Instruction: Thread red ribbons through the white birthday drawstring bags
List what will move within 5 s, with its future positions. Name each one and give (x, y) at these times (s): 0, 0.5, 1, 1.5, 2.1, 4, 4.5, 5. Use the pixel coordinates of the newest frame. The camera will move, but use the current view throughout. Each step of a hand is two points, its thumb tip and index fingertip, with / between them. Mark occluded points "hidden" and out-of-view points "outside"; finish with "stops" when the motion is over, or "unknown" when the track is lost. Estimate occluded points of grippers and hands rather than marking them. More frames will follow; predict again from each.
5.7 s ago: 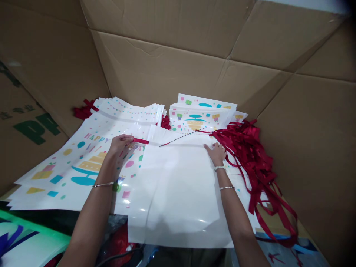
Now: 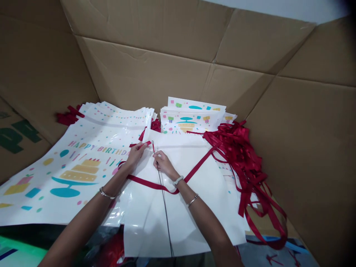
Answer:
red ribbon: (167, 190) (166, 189) (166, 189) (165, 189) (165, 189) (163, 192) (167, 193) (203, 147)
long wire threading needle: (164, 197) (163, 196) (165, 196) (172, 192) (177, 190) (172, 193) (178, 192) (248, 77)
left hand: (148, 143)/(148, 148) (148, 145)/(147, 150) (149, 145)/(144, 151) (149, 145)/(144, 151) (147, 143)/(151, 144) (148, 142)/(152, 145) (158, 143)/(158, 145) (166, 165)/(166, 155)
right hand: (154, 155)/(155, 156) (151, 156)/(154, 158) (151, 156)/(153, 158) (150, 159)/(153, 160) (152, 154)/(154, 156) (150, 147)/(152, 152) (155, 147)/(157, 149) (252, 82)/(244, 88)

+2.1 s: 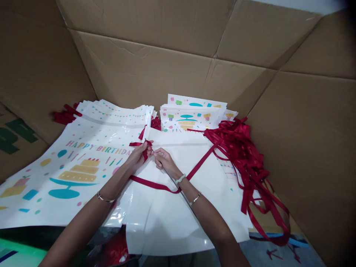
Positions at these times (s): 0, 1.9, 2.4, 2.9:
white plastic drawstring bag: (184, 192) (184, 192) (184, 192) (191, 196)
red ribbon: (167, 188) (165, 192) (170, 192) (205, 145)
long wire threading needle: (179, 189) (174, 192) (181, 191) (252, 71)
left hand: (148, 141)/(152, 143) (149, 140)/(152, 144) (159, 141)/(159, 144) (167, 163)/(167, 154)
right hand: (153, 153)/(155, 155) (151, 146)/(153, 151) (156, 146)/(158, 148) (256, 76)/(247, 83)

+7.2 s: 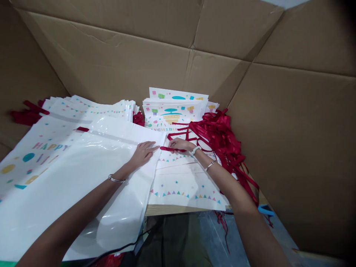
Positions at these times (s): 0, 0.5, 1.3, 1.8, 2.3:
red ribbon: (170, 149) (170, 149) (180, 145) (173, 149) (177, 149)
right hand: (166, 147)/(168, 149) (172, 147)/(174, 150) (233, 137)/(235, 138) (179, 152)/(180, 149) (188, 149)/(188, 148)

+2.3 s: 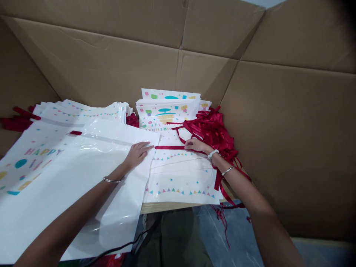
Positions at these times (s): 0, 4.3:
red ribbon: (171, 148) (157, 143)
right hand: (182, 147)/(182, 147) (153, 143)/(156, 143)

